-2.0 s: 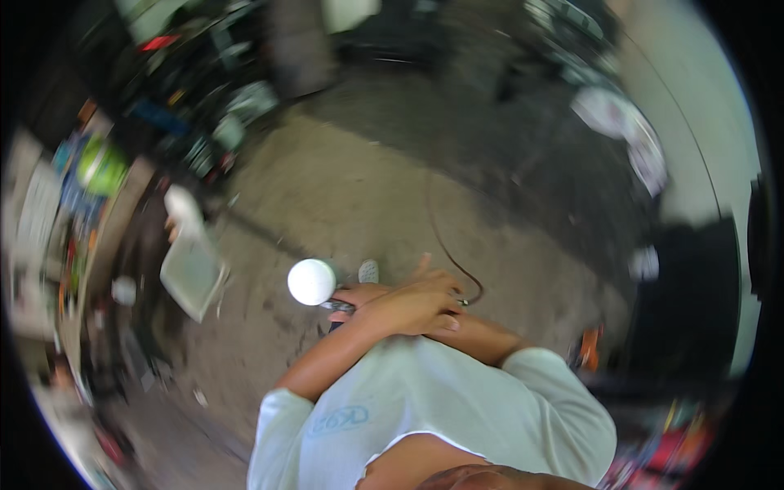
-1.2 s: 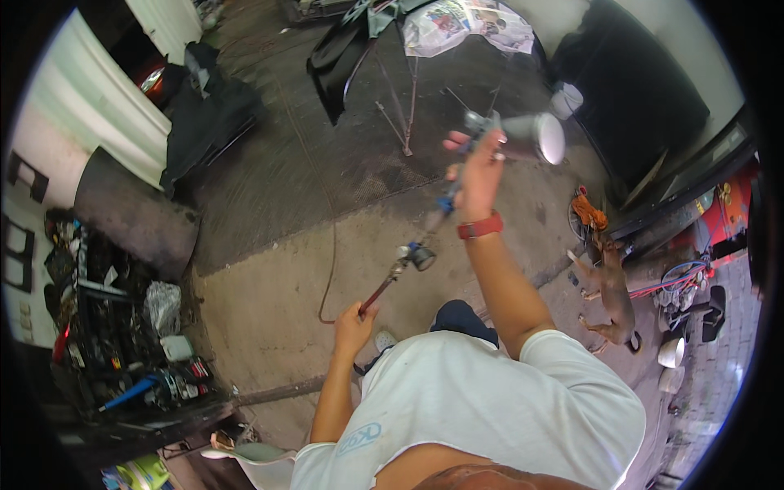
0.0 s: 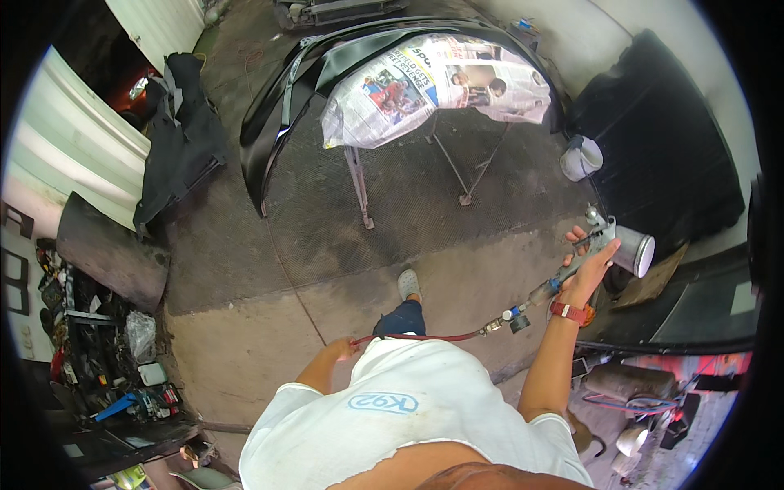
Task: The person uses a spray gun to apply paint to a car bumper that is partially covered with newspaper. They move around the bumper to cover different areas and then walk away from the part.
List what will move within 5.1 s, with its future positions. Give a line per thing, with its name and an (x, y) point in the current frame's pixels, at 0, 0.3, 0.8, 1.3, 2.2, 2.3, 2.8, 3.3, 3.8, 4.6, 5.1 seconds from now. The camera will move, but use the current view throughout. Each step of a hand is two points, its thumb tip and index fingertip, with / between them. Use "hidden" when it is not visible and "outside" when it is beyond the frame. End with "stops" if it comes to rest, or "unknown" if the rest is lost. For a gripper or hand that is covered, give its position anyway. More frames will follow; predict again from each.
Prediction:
silver paint spray gun: (603, 238) (552, 85) (404, 29) (391, 26) (584, 51) (579, 43) outside outside outside (350, 3) (325, 12)
red air hose: (358, 341) (378, 311) (399, 284) (400, 272) (474, 227) (479, 221) (513, 145) (481, 77) (461, 62) (455, 59) (450, 63)
round paint cup lid: (644, 256) (603, 75) outside outside (605, 39) (599, 29) outside outside outside outside (306, 1)
left hand: (360, 348)/(356, 348) (375, 316)/(375, 315) (404, 286)/(402, 281) (402, 276)/(400, 272) (475, 228)/(467, 231) (481, 222)/(474, 225) (517, 144)/(511, 151) (482, 73)/(483, 82) (462, 56)/(466, 68) (455, 54)/(459, 64) (450, 58)/(454, 68)
right hand: (620, 241)/(596, 226) (571, 83)/(540, 91) (390, 28)/(393, 49) (379, 26)/(385, 50) (586, 42)/(575, 55) (581, 34)/(569, 46) outside/(493, 3) outside/(406, 6) (377, 1)/(393, 12) (347, 7)/(364, 17) (321, 16)/(343, 25)

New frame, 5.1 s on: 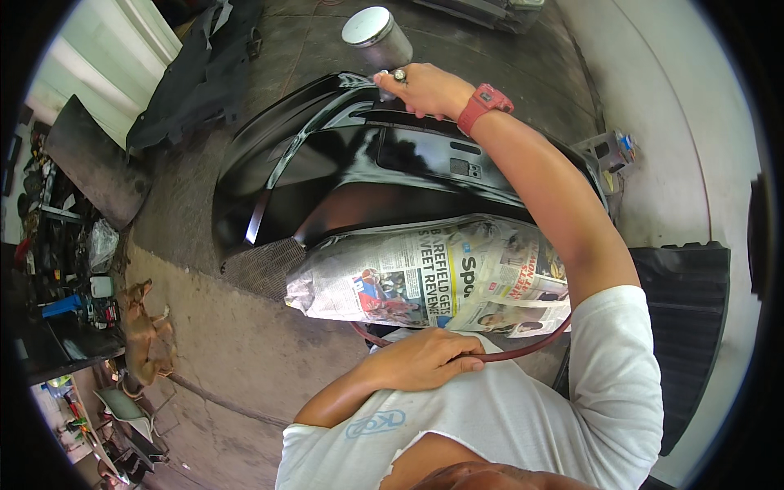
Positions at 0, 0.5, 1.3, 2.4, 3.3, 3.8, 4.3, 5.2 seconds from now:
silver paint spray gun: (388, 66) (360, 59) (424, 45) (589, 116) (632, 362) (618, 327) (604, 331) (634, 311)
red air hose: (480, 358) (473, 368) (473, 376) (484, 395) (498, 393) (475, 353) (486, 363) (526, 412)
round paint cup lid: (366, 26) (349, 6) hidden (606, 84) (655, 363) (637, 314) (620, 330) (653, 299)
left hand: (481, 366)/(480, 359) (475, 376)/(473, 369) (473, 383)/(469, 377) (482, 399)/(477, 393) (502, 395)/(498, 390) (476, 355)/(469, 351) (486, 366)/(481, 363) (527, 415)/(523, 415)
right hand: (374, 77)/(406, 102) (347, 59)/(375, 92) (407, 45)/(424, 74) (581, 108)/(576, 134) (637, 367)/(623, 357) (620, 338)/(611, 321) (607, 336)/(592, 335) (641, 314)/(626, 308)

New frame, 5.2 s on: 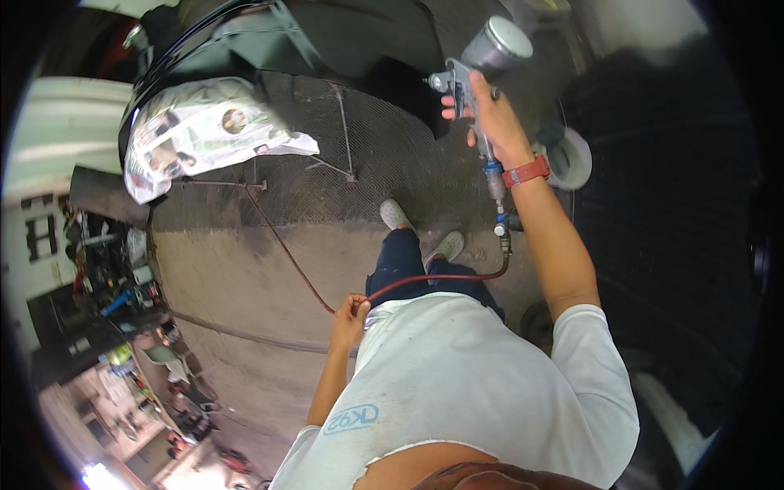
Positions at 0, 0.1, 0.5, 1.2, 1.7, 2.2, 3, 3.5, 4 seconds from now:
silver paint spray gun: (466, 76) (438, 34) outside outside outside outside (228, 0) outside outside
red air hose: (368, 299) (379, 300) (439, 243) (464, 135) (450, 84) (449, 83) (458, 122) (464, 114) (467, 106)
round paint cup lid: (511, 37) outside hidden hidden hidden outside outside outside outside
left hand: (367, 304)/(365, 303) (381, 304)/(380, 302) (439, 249)/(443, 244) (464, 132)/(464, 133) (455, 78)/(448, 81) (457, 76)/(448, 79) (467, 114)/(458, 117) (474, 107)/(465, 110) (476, 101)/(468, 103)
right hand: (477, 71)/(453, 80) (444, 23)/(422, 41) outside outside outside outside outside/(245, 6) outside outside

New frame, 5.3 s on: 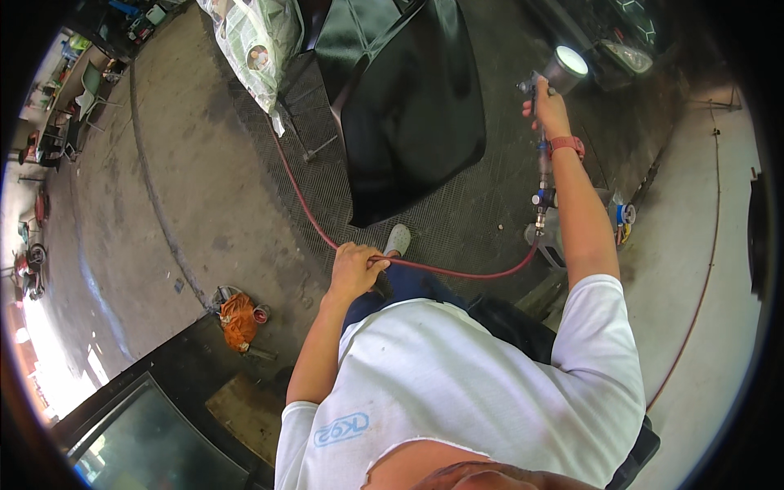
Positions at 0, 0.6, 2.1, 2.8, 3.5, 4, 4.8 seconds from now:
silver paint spray gun: (543, 83) (388, 146) (398, 207) (537, 164) (392, 247) (479, 212) (420, 258)
red air hose: (380, 258) (345, 290) (341, 303) (383, 283) (343, 309) (368, 296) (355, 291)
round paint cup lid: (572, 60) (422, 83) (436, 161) (570, 152) (416, 220) (518, 195) (443, 261)
left hand: (386, 264)/(380, 259) (353, 297)/(347, 291) (345, 308)/(341, 302) (387, 287)/(382, 282) (346, 313)/(342, 307) (371, 301)/(366, 296) (372, 301)/(366, 297)
right hand: (540, 77)/(528, 93) (390, 149)/(380, 149) (401, 216)/(389, 207) (537, 164)/(523, 169) (389, 261)/(388, 241) (480, 220)/(466, 222) (416, 276)/(418, 263)

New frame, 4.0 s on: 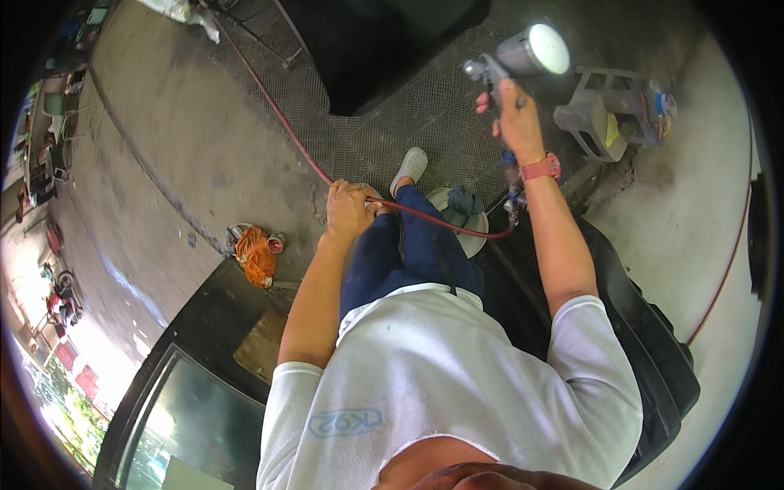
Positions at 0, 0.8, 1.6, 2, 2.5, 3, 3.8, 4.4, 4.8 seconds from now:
silver paint spray gun: (499, 71) (429, 141) (515, 82) (482, 105) (402, 161) (491, 102) (483, 89) (486, 71) (436, 108)
red air hose: (372, 200) (358, 196) (367, 185) (368, 184) (351, 188) (344, 186) (452, 90) (453, 65) (440, 79)
round paint cup lid: (549, 48) (460, 142) (558, 83) (518, 108) (397, 151) (524, 121) (517, 112) (530, 90) (465, 130)
left hand: (377, 206)/(371, 200) (381, 205)/(374, 200) (388, 192)/(380, 188) (391, 190)/(383, 187) (384, 204)/(375, 199) (353, 189)/(347, 186) (460, 202)/(454, 181) (532, 191)/(524, 187) (534, 180)/(527, 178)
right hand: (502, 80)/(482, 87) (427, 165)/(427, 148) (513, 92)/(505, 78) (474, 118)/(475, 100) (397, 174)/(397, 163) (477, 110)/(484, 91) (481, 100)/(473, 81) (468, 61)/(459, 49) (455, 120)/(441, 107)

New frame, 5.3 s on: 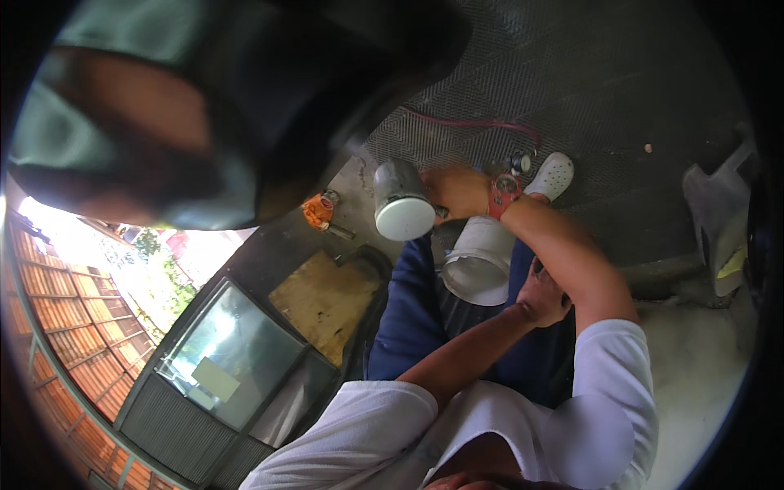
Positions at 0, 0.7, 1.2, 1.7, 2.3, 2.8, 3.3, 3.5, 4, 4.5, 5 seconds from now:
silver paint spray gun: (402, 190) (299, 303) (214, 307) (155, 271) (143, 210) (126, 194) (107, 135) (95, 120) (67, 77) hidden (70, 43)
red air hose: (472, 124) (346, 253) (209, 291) (145, 266) (124, 189) (108, 178) (99, 126) (95, 118) (88, 98) (97, 81) (94, 77)
round paint cup lid: (404, 218) (303, 313) (182, 331) (129, 301) (115, 229) (104, 204) (103, 128) (89, 111) (54, 84) hidden hidden
left hand: (569, 299)/(576, 265) (253, 354)/(237, 335) (179, 325)/(173, 325) (118, 303)/(121, 289) (111, 228)/(109, 223) (102, 203)/(100, 201) (72, 207)/(63, 201) (51, 215)/(45, 215) (58, 170)/(56, 166) (138, 90)/(141, 91) (132, 72)/(137, 71)
right hand: (429, 224)/(423, 204) (314, 331)/(312, 310) (223, 321)/(218, 306) (162, 285)/(160, 266) (150, 226)/(148, 213) (128, 205)/(131, 196) (110, 152)/(114, 139) (95, 133)/(100, 115) (67, 86)/(73, 71) unknown

